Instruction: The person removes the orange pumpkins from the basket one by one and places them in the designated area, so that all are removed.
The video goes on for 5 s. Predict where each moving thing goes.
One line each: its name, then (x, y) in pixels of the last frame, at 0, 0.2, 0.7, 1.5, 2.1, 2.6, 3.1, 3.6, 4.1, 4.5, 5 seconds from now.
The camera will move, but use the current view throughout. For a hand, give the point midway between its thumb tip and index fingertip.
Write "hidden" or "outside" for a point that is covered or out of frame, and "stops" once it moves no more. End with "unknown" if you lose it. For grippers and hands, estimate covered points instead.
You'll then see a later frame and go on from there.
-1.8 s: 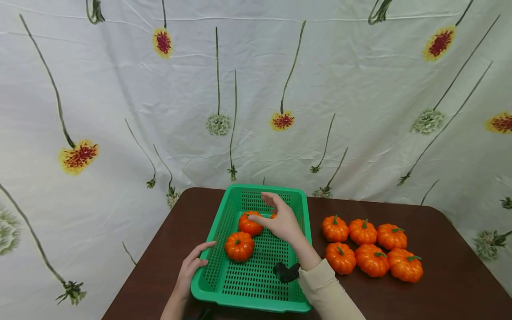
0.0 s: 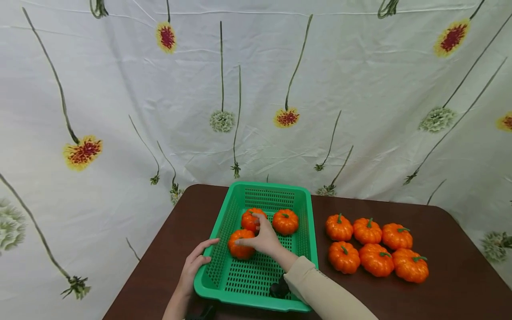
small orange pumpkin: (242, 244) (241, 244) (242, 243) (243, 240) (245, 228) (248, 219) (263, 220) (289, 226) (314, 237) (327, 244) (341, 256)
right hand: (235, 226) (234, 232) (232, 239) (235, 235) (240, 224) (244, 214) (261, 215) (286, 225) (311, 233) (323, 242) (337, 253)

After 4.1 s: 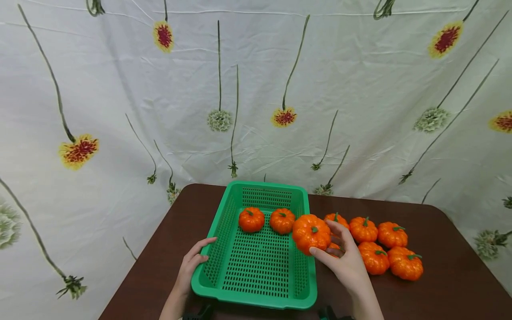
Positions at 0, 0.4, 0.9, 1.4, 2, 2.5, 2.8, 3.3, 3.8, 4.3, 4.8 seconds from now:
small orange pumpkin: (311, 235) (323, 242) (337, 254) (346, 276) (347, 287) stops
right hand: (308, 232) (320, 240) (334, 251) (339, 272) (340, 283) (341, 285) (342, 285) (344, 283) (343, 250) (321, 217) (292, 199)

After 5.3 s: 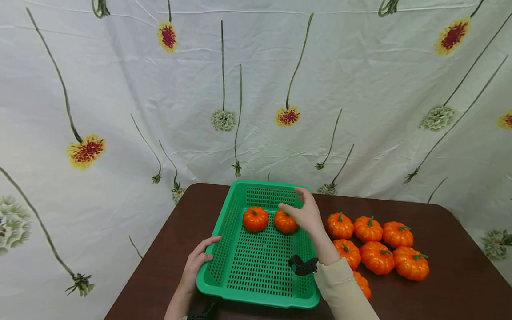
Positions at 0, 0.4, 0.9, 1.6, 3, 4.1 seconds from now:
small orange pumpkin: (286, 221) (286, 221) (286, 221) (285, 220) (276, 219) (275, 218)
right hand: (277, 196) (271, 197) (271, 199) (268, 206) (261, 218) (266, 217)

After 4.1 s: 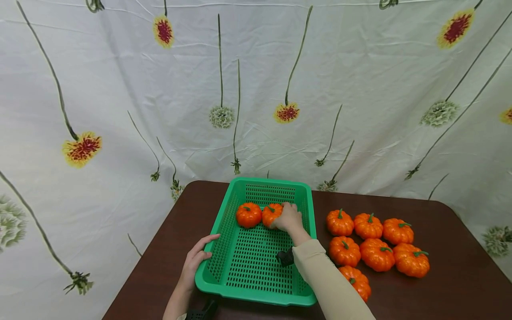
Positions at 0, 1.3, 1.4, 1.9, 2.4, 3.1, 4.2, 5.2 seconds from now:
small orange pumpkin: (274, 216) (270, 213) (269, 212) (271, 208) (289, 205) (320, 220) (380, 255) (392, 284)
right hand: (265, 214) (263, 210) (263, 209) (266, 204) (284, 202) (319, 218) (377, 256) (387, 280)

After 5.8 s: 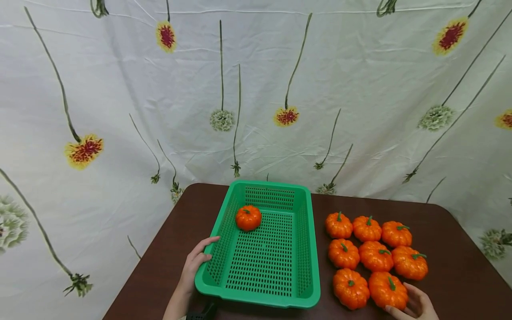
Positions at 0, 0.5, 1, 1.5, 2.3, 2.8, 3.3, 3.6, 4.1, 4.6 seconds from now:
right hand: (383, 289) (383, 288) (396, 275) (388, 245) (338, 203) (303, 192) (277, 186) (263, 187) (255, 187) (250, 193)

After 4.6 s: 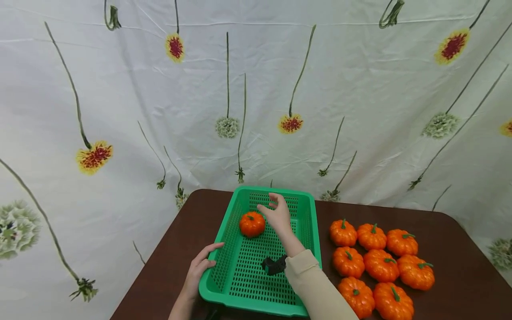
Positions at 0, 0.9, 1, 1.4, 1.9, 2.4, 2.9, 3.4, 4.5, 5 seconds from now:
small orange pumpkin: (252, 224) (252, 224) (252, 224) (252, 224) (252, 226) (252, 226) (252, 225) (254, 225) (258, 211) (276, 211)
right hand: (254, 199) (249, 215) (248, 216) (247, 221) (248, 224) (248, 224) (247, 223) (249, 223) (255, 209) (275, 211)

